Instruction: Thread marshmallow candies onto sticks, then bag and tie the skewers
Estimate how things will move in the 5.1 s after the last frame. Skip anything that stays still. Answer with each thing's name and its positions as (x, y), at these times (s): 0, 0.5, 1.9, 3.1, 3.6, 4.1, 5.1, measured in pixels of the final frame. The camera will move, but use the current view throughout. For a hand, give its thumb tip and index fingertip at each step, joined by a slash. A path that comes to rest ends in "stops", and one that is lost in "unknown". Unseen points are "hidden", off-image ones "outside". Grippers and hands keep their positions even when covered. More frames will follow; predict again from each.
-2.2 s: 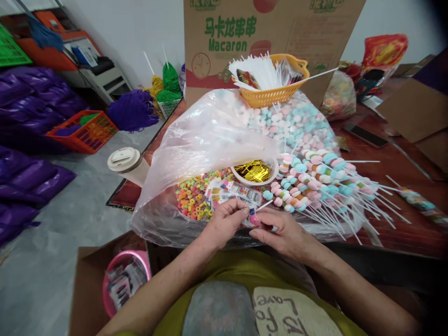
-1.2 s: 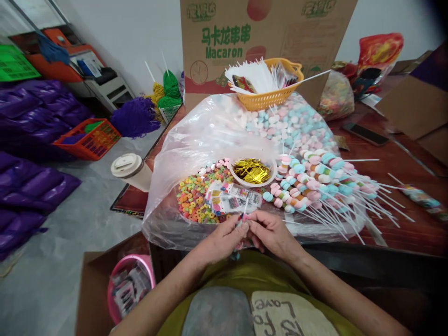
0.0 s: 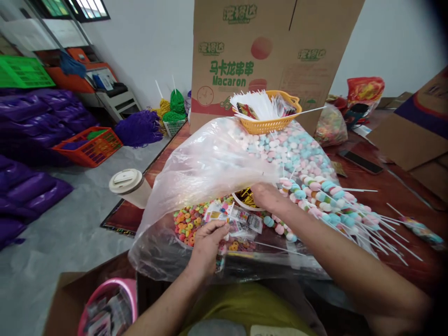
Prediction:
bagged marshmallow skewer: (223, 246) (223, 252) (234, 271) (230, 251) (304, 260) hidden hidden
gold twist tie: hidden (255, 206) (236, 245) hidden hidden hidden hidden
left hand: (230, 228)/(228, 230) (230, 228)/(229, 228) (244, 252)/(242, 264) (230, 255)/(241, 260) (284, 280)/(270, 282) (233, 208)/(231, 213) (242, 218)/(231, 204)
right hand: (249, 197)/(250, 198) (256, 207)/(254, 211) (243, 251)/(248, 257) (238, 250)/(246, 266) (297, 271)/(291, 268) (353, 302)/(356, 312) (254, 219)/(248, 223)

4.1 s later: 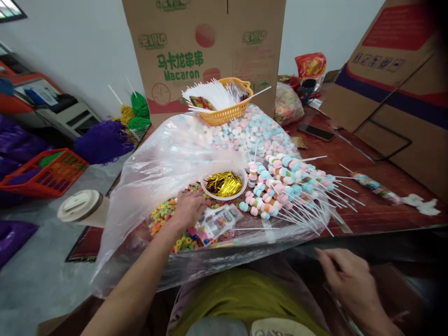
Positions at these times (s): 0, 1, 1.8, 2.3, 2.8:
clear printed candy sleeve: hidden (211, 208) (234, 230) (240, 222) (214, 223)
left hand: (205, 203)/(205, 209) (212, 210)/(202, 200) (235, 242)/(230, 239) (230, 228)/(231, 233) (203, 221)/(208, 222)
right hand: (317, 256)/(320, 264) (223, 209)/(221, 214) (238, 231)/(241, 240) (250, 203)/(255, 210) (309, 189)/(304, 189)

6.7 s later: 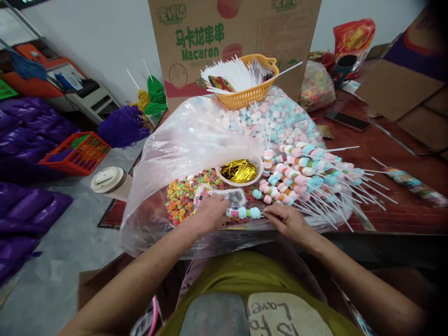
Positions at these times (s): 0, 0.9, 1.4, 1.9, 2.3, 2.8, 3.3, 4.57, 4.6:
clear printed candy sleeve: (228, 214) (237, 220) (236, 228) (240, 233) (234, 228) (242, 227) (232, 222) (236, 220) (236, 221)
mostly blue marshmallow skewer: (244, 214) (252, 220) (257, 224) (259, 224) (248, 228) (249, 227) (252, 219) (249, 219) (248, 219)
left hand: (230, 219)/(225, 211) (245, 229)/(237, 219) (249, 261)/(240, 239) (254, 273)/(249, 245) (250, 253)/(246, 235) (257, 242)/(248, 237) (238, 239)/(230, 230) (246, 228)/(236, 223) (248, 230)/(238, 224)
right hand: (266, 214)/(264, 219) (285, 220)/(277, 222) (286, 215)/(276, 215) (292, 214)/(279, 214) (277, 223)/(271, 224) (268, 226)/(265, 228) (283, 215)/(274, 214) (278, 214)/(274, 216) (277, 214)/(273, 216)

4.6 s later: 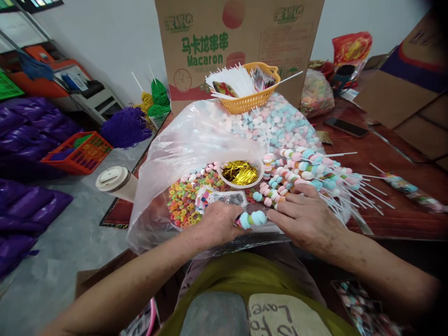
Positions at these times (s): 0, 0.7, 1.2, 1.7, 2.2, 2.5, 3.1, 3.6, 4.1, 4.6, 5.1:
clear printed candy sleeve: (237, 221) (233, 229) (234, 223) (236, 227) (239, 228) (232, 221) (233, 239) (236, 225) (238, 224) (239, 226) (224, 222)
mostly blue marshmallow skewer: (249, 219) (250, 226) (255, 222) (251, 228) (246, 226) (249, 217) (251, 231) (249, 224) (252, 221) (252, 226) (252, 219)
left hand: (249, 230)/(239, 224) (246, 257)/(252, 232) (245, 238)/(231, 230) (259, 256)/(250, 239) (262, 254)/(257, 208) (233, 233)/(231, 215) (244, 273)/(237, 256) (236, 227)/(234, 224) (252, 236)/(238, 228) (251, 233)/(240, 229) (229, 235)/(231, 222)
right hand: (277, 214)/(274, 217) (272, 220)/(267, 221) (283, 218)/(277, 219) (276, 221)/(271, 225) (262, 222)/(259, 224) (272, 210)/(271, 213) (281, 219)/(271, 223) (273, 222)/(274, 229) (276, 220)/(275, 225) (280, 223)/(273, 225) (284, 207)/(279, 209)

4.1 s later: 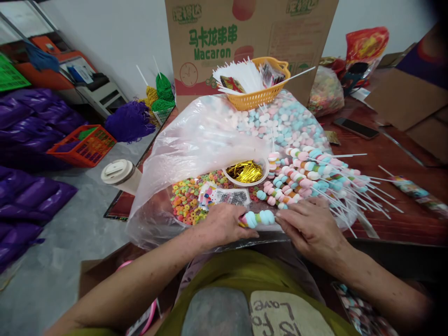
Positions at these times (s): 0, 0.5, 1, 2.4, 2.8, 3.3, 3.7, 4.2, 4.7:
clear printed candy sleeve: (242, 221) (242, 223) (227, 219) (233, 212) (233, 221) (235, 220) (229, 217) (223, 216) (228, 213)
mostly blue marshmallow skewer: (256, 219) (255, 224) (255, 217) (247, 199) stops
left hand: (255, 234)/(241, 226) (254, 231)/(243, 226) (232, 232)/(234, 220) (228, 240)/(228, 232) (228, 229)/(223, 230) (225, 233)/(224, 231) (219, 223)/(216, 225) (219, 224)/(215, 220) (229, 222)/(225, 219)
right hand: (281, 218)/(280, 224) (285, 222)/(278, 224) (290, 206)/(284, 208) unknown

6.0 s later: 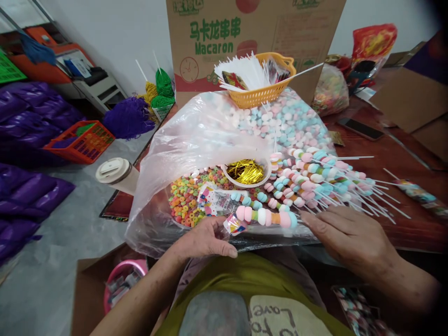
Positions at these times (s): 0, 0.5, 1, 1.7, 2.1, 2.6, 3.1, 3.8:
clear printed candy sleeve: (234, 226) (237, 235) (244, 238) (247, 238) (239, 236) (239, 232) (245, 231) (238, 243)
mostly pink marshmallow skewer: (266, 217) (267, 233) (255, 237) (250, 237) (254, 234) (253, 232) (256, 230) (249, 240)
left hand: (237, 256)/(237, 237) (244, 257)/(235, 239) (256, 264)/(244, 244) (265, 258)/(259, 253) (241, 268)/(243, 249) (246, 243)/(237, 228) (256, 255)/(250, 237) (237, 271)/(234, 260)
right hand: (320, 225)/(298, 220) (320, 233)/(301, 232) (287, 233)/(289, 244) (273, 237)/(271, 241) (294, 227)/(286, 232) (288, 238)/(290, 248) (296, 225)/(287, 231) (282, 232)/(275, 233)

